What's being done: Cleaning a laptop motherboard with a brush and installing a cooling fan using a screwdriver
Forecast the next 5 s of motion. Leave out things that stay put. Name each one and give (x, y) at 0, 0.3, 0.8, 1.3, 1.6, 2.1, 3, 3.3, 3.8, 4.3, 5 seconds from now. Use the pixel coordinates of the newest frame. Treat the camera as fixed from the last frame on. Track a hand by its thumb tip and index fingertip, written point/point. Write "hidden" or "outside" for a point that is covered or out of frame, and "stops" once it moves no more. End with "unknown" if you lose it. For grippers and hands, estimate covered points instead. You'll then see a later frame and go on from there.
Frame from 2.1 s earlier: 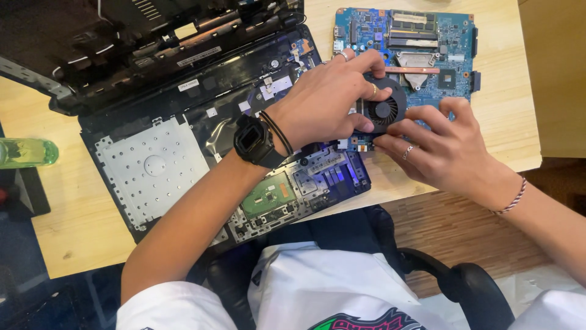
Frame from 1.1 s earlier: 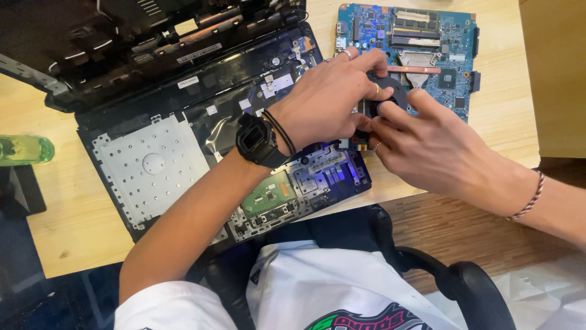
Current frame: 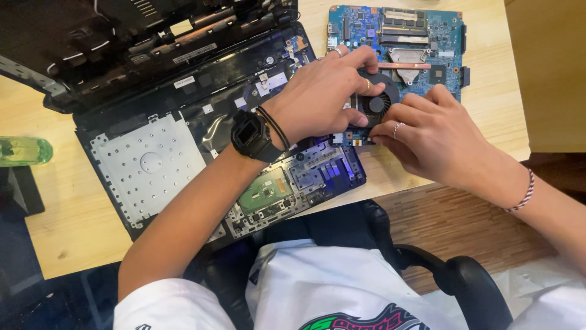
right hand: (376, 135)/(380, 133) (375, 128)/(386, 132) (373, 136)/(377, 135) (360, 146)/(370, 138) (373, 135)/(376, 131) (368, 128)/(381, 133) (368, 128)/(375, 136) stops

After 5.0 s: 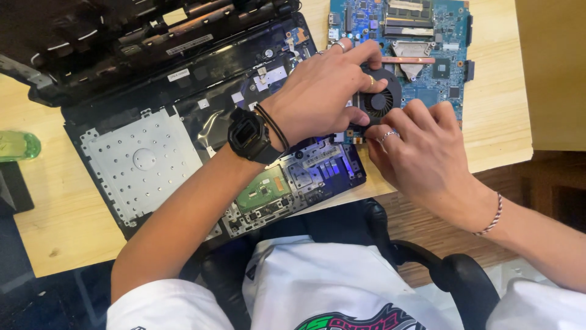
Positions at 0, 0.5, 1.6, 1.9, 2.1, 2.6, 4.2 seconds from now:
left hand: (366, 122)/(376, 93) (367, 122)/(382, 88) (366, 121)/(379, 90) (367, 122)/(380, 90) (367, 123)/(380, 91) (367, 122)/(379, 90) (390, 54)/(385, 42)
right hand: (367, 129)/(380, 136) (372, 137)/(379, 131) (375, 131)/(384, 138) (377, 135)/(384, 143) (376, 138)/(376, 139) (375, 135)/(384, 139) outside

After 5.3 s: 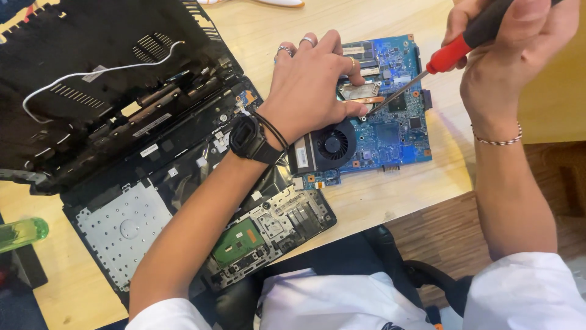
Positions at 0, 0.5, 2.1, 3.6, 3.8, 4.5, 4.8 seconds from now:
red and black screwdriver: (449, 55) (449, 59) hidden (403, 108) (398, 115) (408, 109) (396, 112)
left hand: (369, 113)/(356, 87) (369, 115)/(356, 87) (364, 104)/(393, 91) (381, 130)/(383, 116) (378, 125)/(372, 123) (386, 126)/(380, 125) (385, 133)/(379, 128)

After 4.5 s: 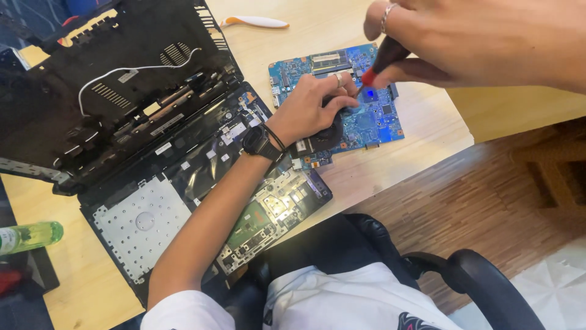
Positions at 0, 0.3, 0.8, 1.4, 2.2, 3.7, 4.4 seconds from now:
red and black screwdriver: (370, 78) (361, 78) (379, 64) (367, 84) (367, 78) (373, 81) (376, 85)
right hand: (380, 82)/(405, 40) (356, 93)/(404, 29) (377, 85)/(408, 45) (381, 88)/(402, 51) (384, 74)/(387, 31) (420, 68)/(393, 47) (403, 83)/(392, 45)

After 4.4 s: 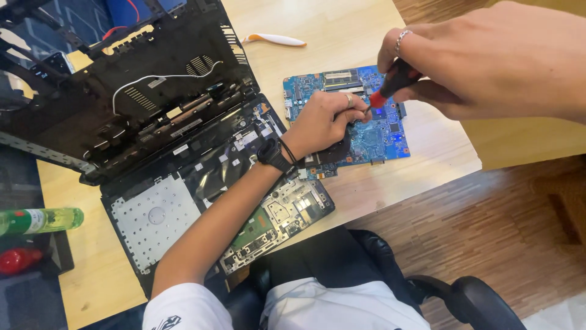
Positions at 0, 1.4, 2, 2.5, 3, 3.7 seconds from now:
red and black screwdriver: (378, 99) (389, 78) (388, 71) (391, 68) (374, 87) (372, 89)
right hand: (402, 98)/(394, 64) (373, 100)/(409, 65) (371, 91)/(401, 41) (380, 85)/(398, 37) (381, 91)/(394, 56) (354, 82)/(421, 52)

